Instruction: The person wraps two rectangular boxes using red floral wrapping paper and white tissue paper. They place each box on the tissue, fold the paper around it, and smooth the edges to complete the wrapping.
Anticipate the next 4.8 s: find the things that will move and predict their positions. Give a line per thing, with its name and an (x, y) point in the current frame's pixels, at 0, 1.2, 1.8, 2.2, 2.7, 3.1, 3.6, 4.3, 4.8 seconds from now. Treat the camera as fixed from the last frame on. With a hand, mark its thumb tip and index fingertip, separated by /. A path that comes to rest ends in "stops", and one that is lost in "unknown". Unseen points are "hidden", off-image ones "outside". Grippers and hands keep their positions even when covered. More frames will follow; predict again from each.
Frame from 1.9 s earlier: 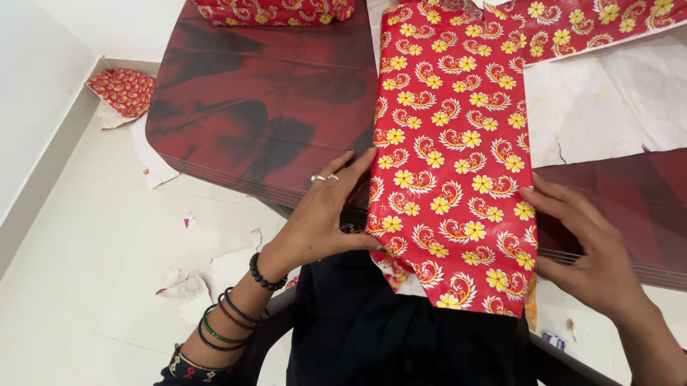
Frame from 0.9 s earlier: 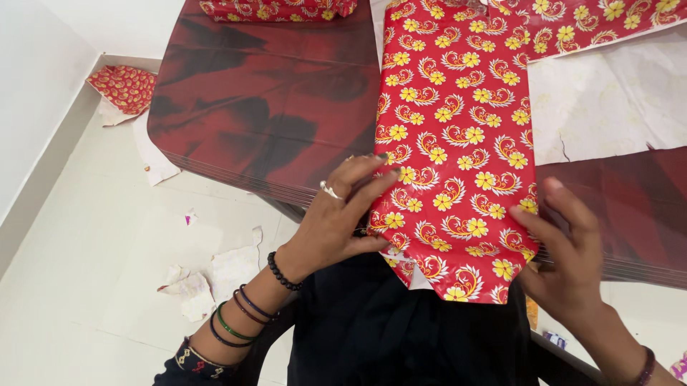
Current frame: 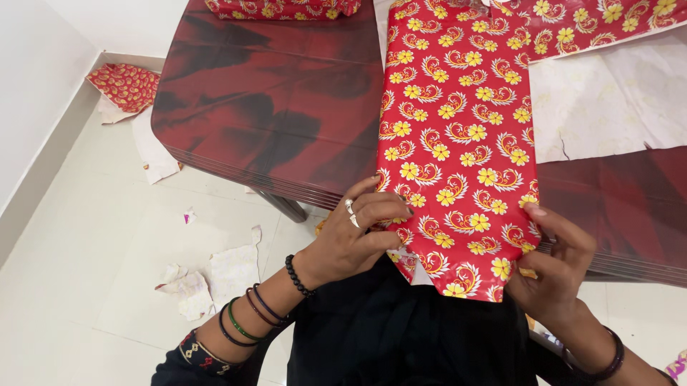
left hand: (399, 240)/(396, 239) (407, 258)/(407, 258) (400, 242)/(415, 247) (402, 246)/(413, 252) (400, 245)/(412, 248) (401, 247)/(414, 248) (402, 249)/(405, 253) (386, 257)/(412, 246) (403, 246)/(407, 245)
right hand: (489, 250)/(525, 253) (508, 243)/(528, 237) (506, 244)/(508, 247) (501, 251)/(498, 256) (523, 268)/(511, 251) (503, 253)/(511, 246) (500, 248)/(499, 256) (480, 263)/(484, 254) (484, 260)/(492, 257)

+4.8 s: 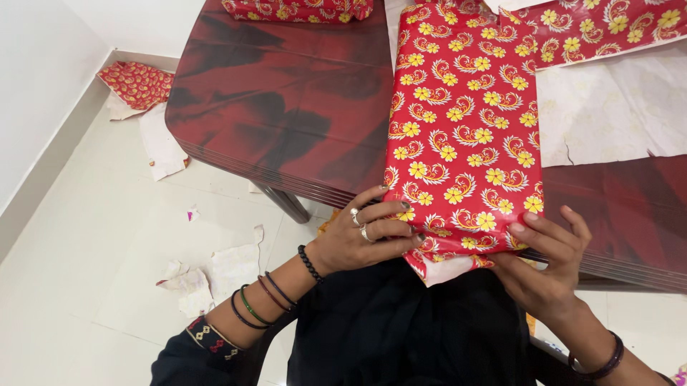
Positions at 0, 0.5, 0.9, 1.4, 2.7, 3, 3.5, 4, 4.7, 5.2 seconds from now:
left hand: (410, 245)/(414, 243) (415, 247)/(414, 244) (414, 245)/(416, 242) (414, 241)/(417, 235) (421, 234)/(408, 229) (422, 231)/(409, 229) (419, 227)/(414, 220) (419, 225)/(414, 218) (421, 222)/(415, 210) (419, 221)/(415, 213)
right hand: (488, 262)/(497, 259) (489, 259)/(497, 255) (495, 251)/(491, 247) (497, 246)/(497, 245) (487, 241)/(507, 238) (485, 242)/(506, 239) (489, 241)/(505, 239) (486, 232)/(504, 232) (478, 233)/(506, 236) (480, 230)/(507, 231)

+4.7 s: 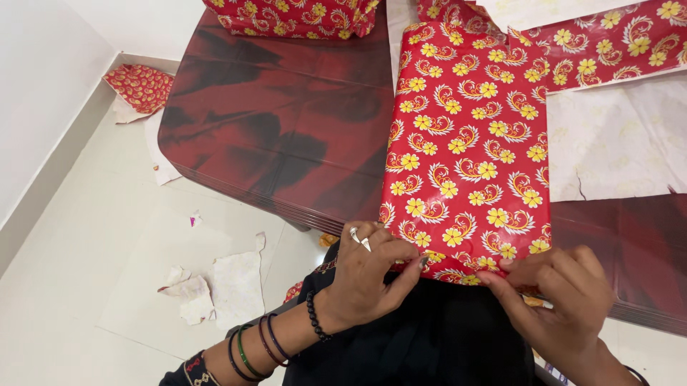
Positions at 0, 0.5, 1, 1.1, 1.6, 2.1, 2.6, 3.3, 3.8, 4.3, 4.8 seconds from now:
left hand: (420, 262)/(412, 252) (418, 262)/(412, 255) (422, 263)/(442, 266) (422, 264)/(444, 267) (420, 267)/(448, 264) (417, 268)/(443, 260) (414, 260)/(437, 264) (413, 268)/(433, 259) (424, 281)/(434, 263) (427, 273)/(433, 259) (431, 289)/(435, 259)
right hand: (483, 274)/(513, 281) (484, 273)/(514, 278) (492, 268)/(516, 266) (492, 267)/(512, 266) (501, 266)/(474, 267) (507, 272)/(479, 263) (512, 273)/(495, 264) (511, 278)/(502, 264) (511, 294)/(504, 270) stops

